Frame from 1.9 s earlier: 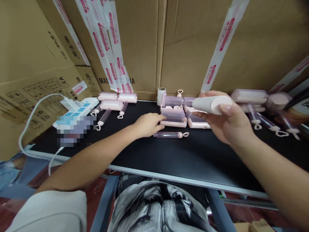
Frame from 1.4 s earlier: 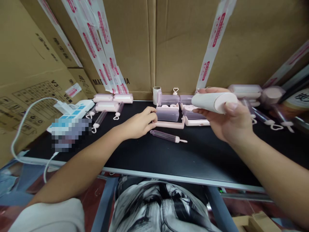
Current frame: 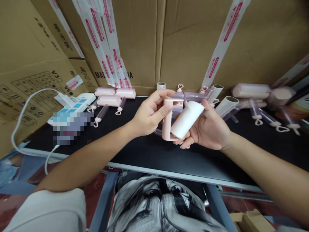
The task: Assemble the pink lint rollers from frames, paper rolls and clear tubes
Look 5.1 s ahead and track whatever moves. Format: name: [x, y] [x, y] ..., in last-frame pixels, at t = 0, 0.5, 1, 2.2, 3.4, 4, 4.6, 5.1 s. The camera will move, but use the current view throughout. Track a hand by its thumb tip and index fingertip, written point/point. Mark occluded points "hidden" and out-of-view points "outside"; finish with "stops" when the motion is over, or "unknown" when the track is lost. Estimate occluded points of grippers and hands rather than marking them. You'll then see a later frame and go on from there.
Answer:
white paper roll: [187, 120] [186, 118] [189, 120] [187, 123] [190, 124] [184, 125] [179, 119] [187, 118]
pink roller frame: [168, 119] [170, 118] [175, 119] [172, 127] [177, 123] [174, 121] [170, 118] [171, 111]
left hand: [174, 108]/[174, 95] [177, 111]/[178, 98] [184, 137]/[184, 115] [177, 136]/[175, 129] [182, 146]/[172, 138] [183, 143]/[166, 140] [173, 127]/[178, 116] [172, 122]/[173, 104]
right hand: [203, 100]/[174, 121] [200, 101]/[172, 118] [179, 132]/[183, 112] [175, 145]/[182, 113] [174, 146]/[182, 117] [172, 145]/[176, 121] [178, 130]/[179, 113] [181, 134]/[183, 109]

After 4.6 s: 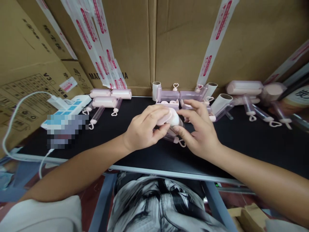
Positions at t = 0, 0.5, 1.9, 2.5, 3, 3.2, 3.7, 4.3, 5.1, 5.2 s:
white paper roll: [173, 118] [181, 117] [140, 113] [142, 113] [145, 114] [145, 114] [146, 114] [148, 112] [185, 49] [190, 46]
pink roller frame: [164, 118] [164, 110] [149, 116] [150, 115] [151, 117] [152, 118] [154, 119] [155, 118] [191, 69] [195, 66]
clear tube handle with heart loop: [170, 135] [170, 135] [168, 124] [170, 127] [169, 130] [170, 130] [170, 131] [170, 131] [187, 99] [195, 96]
left hand: [168, 126]/[172, 115] [166, 121]/[166, 104] [153, 106]/[151, 101] [156, 107]/[150, 101] [160, 114]/[152, 103] [161, 113]/[152, 103] [163, 117]/[152, 105] [164, 116]/[154, 105] [158, 110]/[159, 101] [162, 115]/[163, 101]
right hand: [173, 129]/[173, 113] [175, 133]/[177, 108] [179, 132]/[171, 122] [179, 126]/[172, 127] [174, 132]/[167, 130] [174, 131]/[166, 129] [174, 132]/[165, 129] [173, 129]/[166, 131] [197, 113]/[191, 107] [201, 108]/[198, 104]

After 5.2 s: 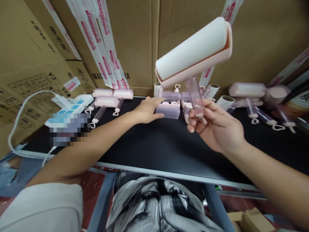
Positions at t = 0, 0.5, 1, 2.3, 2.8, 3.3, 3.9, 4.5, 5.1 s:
white paper roll: [191, 49] [169, 75] [157, 92] [212, 39] [254, 82] [274, 102] [272, 103] hidden hidden
pink roller frame: [196, 68] [177, 86] [165, 98] [215, 57] [255, 91] [274, 107] [272, 108] hidden hidden
clear tube handle with heart loop: [195, 98] [187, 104] [178, 110] [217, 85] [260, 109] [281, 121] [287, 123] hidden hidden
clear purple roller cover: [168, 111] [147, 105] [151, 86] [211, 30] [254, 77] [274, 99] [272, 100] hidden hidden
left hand: [163, 116]/[164, 102] [146, 102]/[146, 103] [142, 98]/[143, 89] [150, 103]/[152, 90] [156, 107]/[157, 103] [158, 111]/[158, 109] [158, 111]/[157, 109] [156, 111]/[156, 110] [154, 109]/[154, 109]
right hand: [201, 110]/[198, 105] [193, 112]/[191, 111] [184, 115]/[183, 116] [210, 102]/[214, 96] unknown

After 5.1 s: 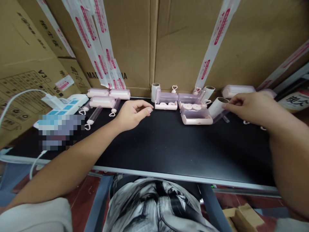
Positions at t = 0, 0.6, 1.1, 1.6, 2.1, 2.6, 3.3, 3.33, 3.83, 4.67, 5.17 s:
clear tube handle: [220, 116] [178, 127] [164, 129] [162, 125] [158, 114] [165, 128] [164, 132] [164, 132] [166, 135] [162, 118] [154, 118]
pink heart loop cap: [207, 102] [207, 102] [207, 102] [207, 102] [198, 111] [183, 128] [181, 132] [181, 132] [182, 136] [178, 127] [158, 137]
left hand: [152, 110]/[152, 110] [166, 125]/[166, 120] [162, 134]/[164, 128] [161, 131]/[162, 122] [160, 121]/[159, 114] [166, 133]/[168, 126] [168, 138]/[170, 132] [168, 139]/[170, 132] [169, 141]/[172, 134] [164, 122]/[162, 114] [162, 115]/[156, 117]
right hand: [222, 107]/[230, 109] [193, 120]/[198, 122] [182, 125]/[181, 125] [206, 100]/[208, 101] [200, 112]/[201, 113] [182, 133]/[189, 132] [180, 134]/[175, 131] [180, 135]/[175, 131] [182, 137]/[177, 136] [176, 130]/[174, 126] [200, 115]/[196, 114]

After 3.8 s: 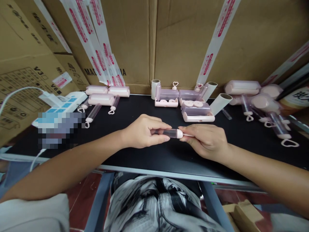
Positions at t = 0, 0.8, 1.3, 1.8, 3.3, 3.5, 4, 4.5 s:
clear tube handle: [166, 133] [162, 115] [154, 115] [161, 120] hidden hidden [151, 129] [151, 129]
pink heart loop cap: [183, 134] [178, 125] [158, 135] hidden hidden hidden [134, 132] [134, 132]
white paper roll: [221, 104] [221, 104] [221, 104] [221, 104] [204, 103] [177, 116] [149, 99] [169, 119]
round pink end cap: [198, 103] [198, 103] [198, 103] [198, 103] hidden hidden [197, 104] [185, 117]
left hand: [169, 140]/[173, 132] [164, 119]/[162, 111] [162, 112]/[156, 115] [167, 126]/[160, 126] [165, 129]/[163, 103] [170, 129]/[166, 108] [155, 106]/[146, 95] [172, 130]/[176, 113]
right hand: [183, 135]/[178, 134] [176, 127]/[174, 124] [201, 112]/[197, 111] [201, 117]/[196, 117] [210, 106]/[217, 91] [187, 121]/[188, 111] [196, 106]/[193, 104] [185, 127]/[186, 122]

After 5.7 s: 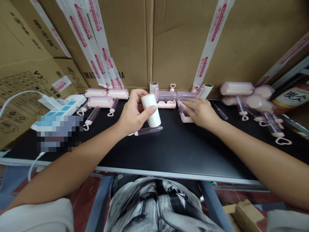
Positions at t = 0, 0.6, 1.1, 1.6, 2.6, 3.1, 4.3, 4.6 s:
white paper roll: [151, 110] [159, 106] [161, 116] [176, 124] [177, 126] [145, 110] stops
round pink end cap: [184, 106] [176, 114] [166, 126] [185, 123] [182, 143] [151, 110] hidden hidden
left hand: [156, 109]/[147, 97] [154, 92]/[154, 100] [159, 100]/[160, 110] [169, 111]/[172, 132] [183, 152]/[175, 105] [151, 108]/[142, 104] [143, 97]/[141, 107] [141, 92]/[135, 89]

